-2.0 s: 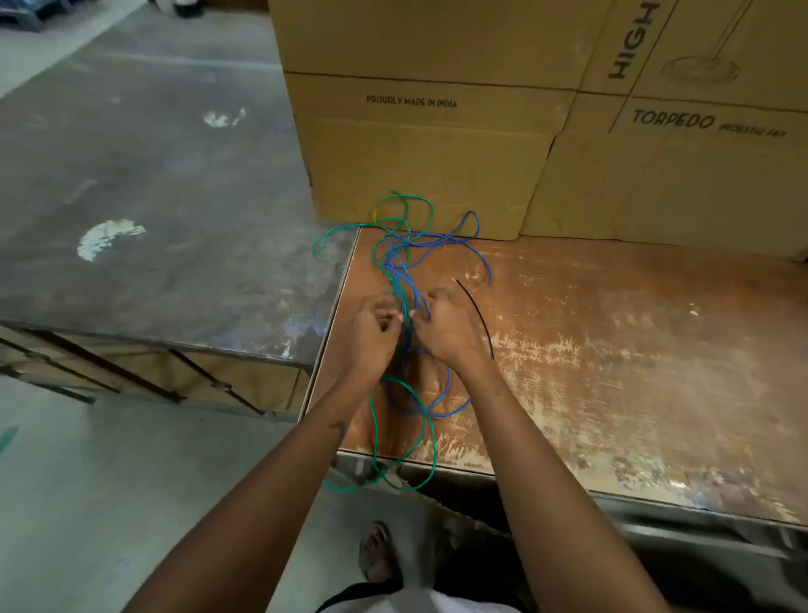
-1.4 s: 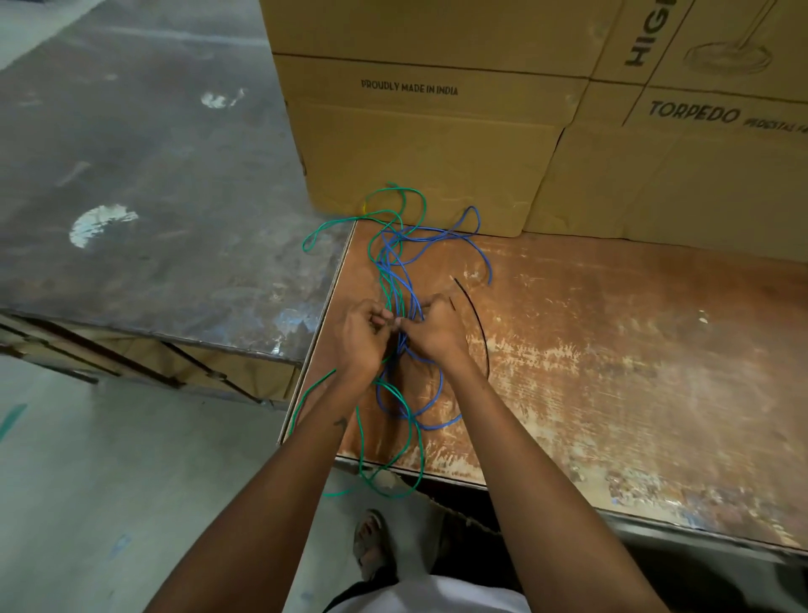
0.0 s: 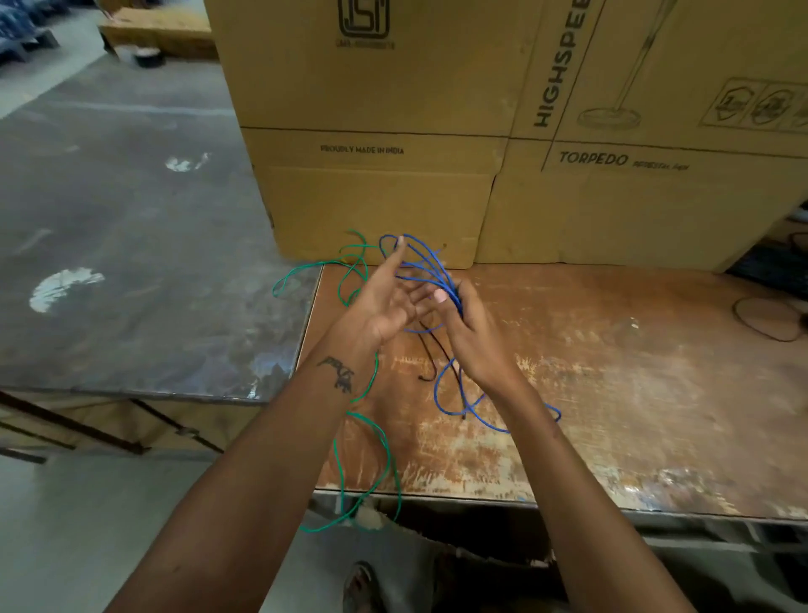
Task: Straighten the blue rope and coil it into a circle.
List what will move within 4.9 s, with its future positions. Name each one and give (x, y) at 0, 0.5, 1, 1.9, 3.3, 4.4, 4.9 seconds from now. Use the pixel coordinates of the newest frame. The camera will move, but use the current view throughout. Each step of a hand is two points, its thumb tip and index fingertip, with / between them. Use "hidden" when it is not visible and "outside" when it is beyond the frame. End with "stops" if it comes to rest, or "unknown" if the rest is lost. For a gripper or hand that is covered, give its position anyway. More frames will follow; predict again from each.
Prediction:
blue rope: (452, 303) (489, 323) (561, 332) (438, 318) (530, 383) (589, 384) (585, 379)
left hand: (406, 242)/(443, 270) (501, 245)/(507, 261) (628, 257)/(631, 286) (490, 236)/(509, 267) (518, 313)/(512, 313) (614, 317)/(624, 343) (597, 296)/(613, 320)
right hand: (441, 294)/(434, 293) (502, 361)/(501, 366) (562, 372)/(542, 367) (476, 268)/(468, 279) (638, 336)/(645, 331) (592, 348)/(593, 338) (588, 290)/(573, 290)

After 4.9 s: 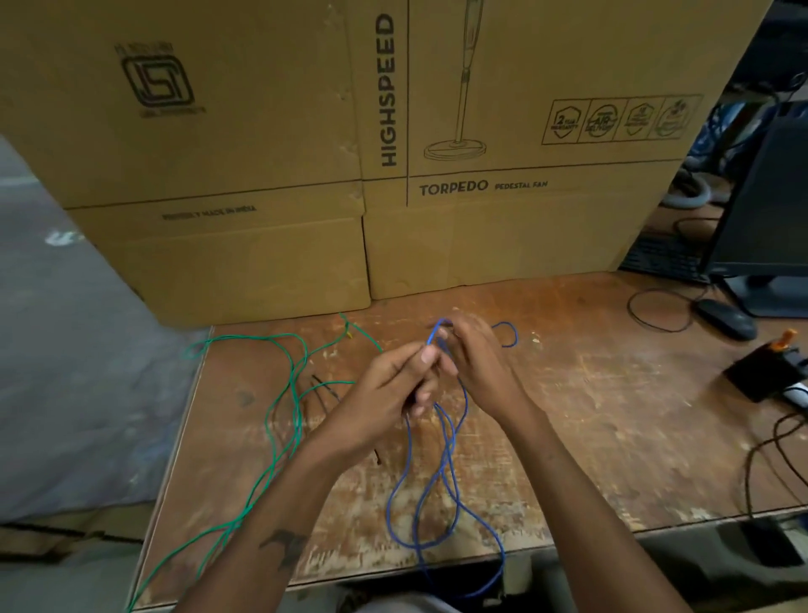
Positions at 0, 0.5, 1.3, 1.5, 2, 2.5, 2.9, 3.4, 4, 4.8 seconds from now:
blue rope: (442, 430) (414, 402) (425, 416) (432, 416) (473, 436) (481, 450) (491, 443) (472, 419) (489, 451) (461, 409)
left hand: (428, 347)/(448, 369) (382, 268)/(404, 259) (381, 287)/(389, 271) (388, 292)/(400, 274) (436, 358)/(459, 350) (434, 354)/(455, 379) (432, 305)/(451, 311) (407, 302)/(432, 309) (426, 352)/(459, 377) (377, 285)/(395, 289)
right hand: (445, 328)/(436, 329) (430, 359)/(417, 346) (438, 432)/(432, 425) (456, 430)/(437, 420) (508, 404)/(493, 415) (467, 293)/(455, 301) (419, 378)/(411, 356) (459, 420)/(449, 420) (458, 312)/(455, 316) (427, 410)/(410, 414)

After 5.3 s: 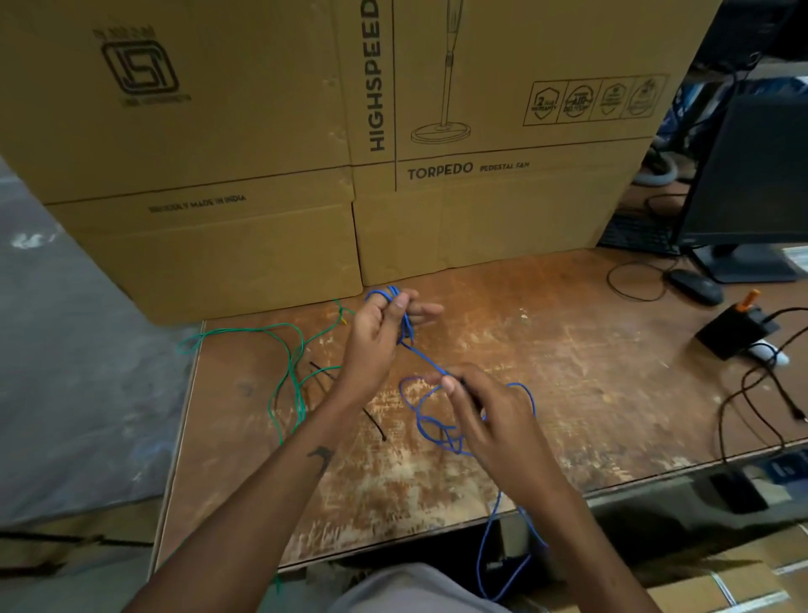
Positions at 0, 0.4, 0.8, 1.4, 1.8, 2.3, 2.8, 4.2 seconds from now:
blue rope: (439, 392) (462, 413) (435, 428) (424, 392) (450, 392) (445, 386) (391, 344) (357, 299)
left hand: (401, 296)/(415, 300) (406, 326)/(442, 354) (412, 298)/(430, 330) (384, 297)/(402, 294) (419, 349)/(424, 351) (381, 341)/(370, 364) (367, 350)/(380, 369) (374, 292)/(389, 279)
right hand: (448, 381)/(432, 380) (449, 289)/(433, 308) (418, 336)/(402, 331) (417, 400)/(413, 398) (431, 409)/(420, 362) (452, 321)/(454, 309) (455, 311)/(441, 292) (388, 418)/(372, 408)

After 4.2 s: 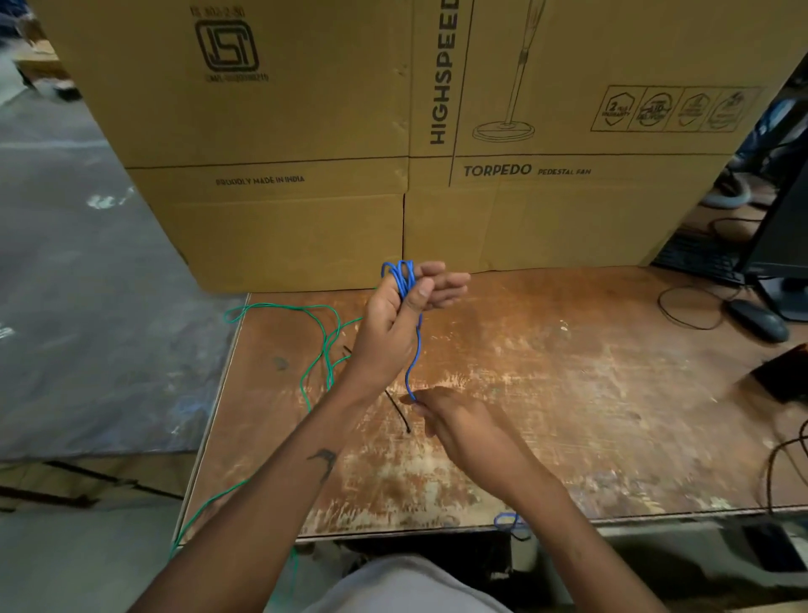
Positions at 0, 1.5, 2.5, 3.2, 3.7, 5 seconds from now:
blue rope: (404, 288) (420, 287) (446, 359) (402, 302) (454, 352) (463, 356)
left hand: (423, 282)/(439, 272) (434, 271)/(449, 264) (452, 338)/(469, 369) (423, 297)/(431, 288) (467, 353)/(477, 374) (472, 349)/(488, 376)
right hand: (420, 409)/(404, 397) (430, 406)/(422, 379) (462, 299)/(459, 301) (436, 406)/(418, 396) (469, 293)/(473, 307) (482, 297)/(476, 297)

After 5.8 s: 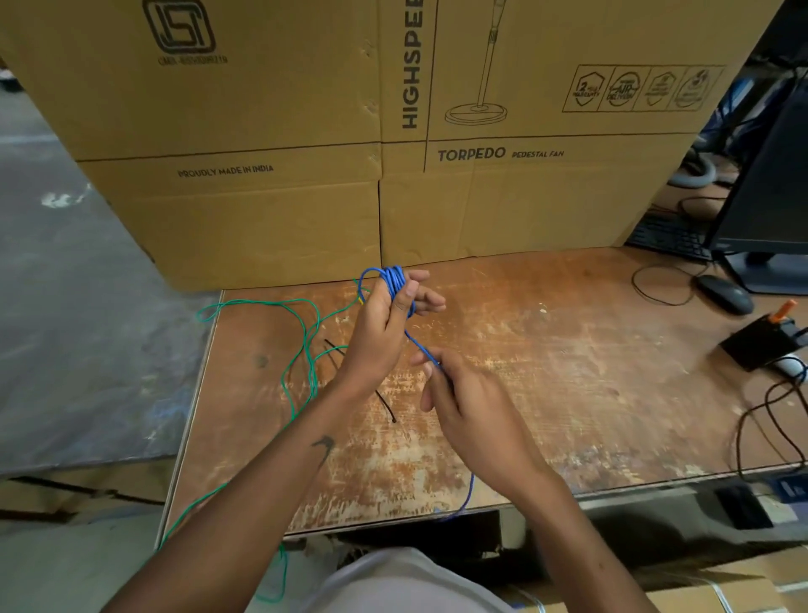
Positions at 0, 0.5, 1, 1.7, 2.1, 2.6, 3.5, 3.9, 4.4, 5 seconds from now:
blue rope: (396, 291) (436, 352) (426, 318) (416, 340) (418, 342) (427, 346) (424, 347) (432, 350) (410, 305) (399, 311)
left hand: (408, 281)/(422, 279) (416, 313)/(466, 356) (407, 277)/(443, 313) (430, 331)/(448, 341) (416, 330)/(427, 345) (419, 322)/(422, 351) (458, 380)/(447, 350) (426, 317)/(434, 350) (391, 277)/(413, 274) (408, 317)/(416, 311)
right hand: (429, 367)/(413, 362) (450, 284)/(448, 295) (429, 335)/(415, 332) (430, 348)/(413, 346) (424, 339)/(426, 356) (437, 333)/(419, 357) (444, 361)/(444, 356) (450, 332)/(421, 359) (427, 358)/(414, 334) (442, 337)/(426, 346)

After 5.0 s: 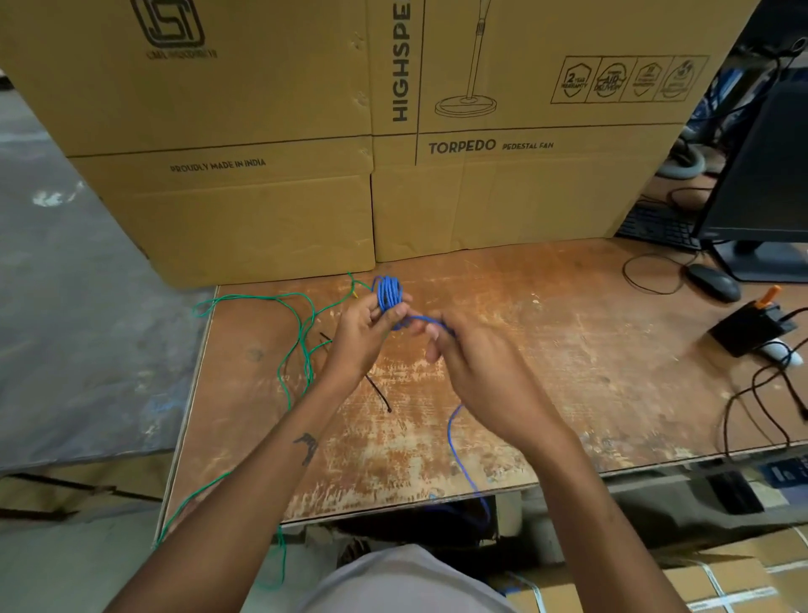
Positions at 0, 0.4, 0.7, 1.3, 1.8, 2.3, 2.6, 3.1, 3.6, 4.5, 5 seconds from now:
blue rope: (391, 301) (422, 342) (412, 332) (383, 288) (421, 334) (407, 319) (378, 289) (367, 314) (417, 353) (390, 314) (420, 365)
left hand: (401, 307)/(409, 301) (409, 327)/(438, 344) (417, 326)/(426, 327) (400, 295)/(404, 293) (418, 340)/(432, 354) (405, 317)/(417, 320) (382, 282)/(392, 286) (382, 320)/(389, 332) (401, 342)/(429, 365) (413, 322)/(414, 312) (430, 371)/(434, 374)
right hand: (433, 324)/(418, 333) (431, 283)/(433, 290) (434, 322)/(417, 323) (415, 366)/(402, 367) (440, 273)/(449, 276) (430, 320)/(417, 328) (397, 368)/(392, 338) (435, 387)/(406, 375) (456, 255)/(447, 278) (405, 361)/(409, 372) (424, 341)/(437, 336)

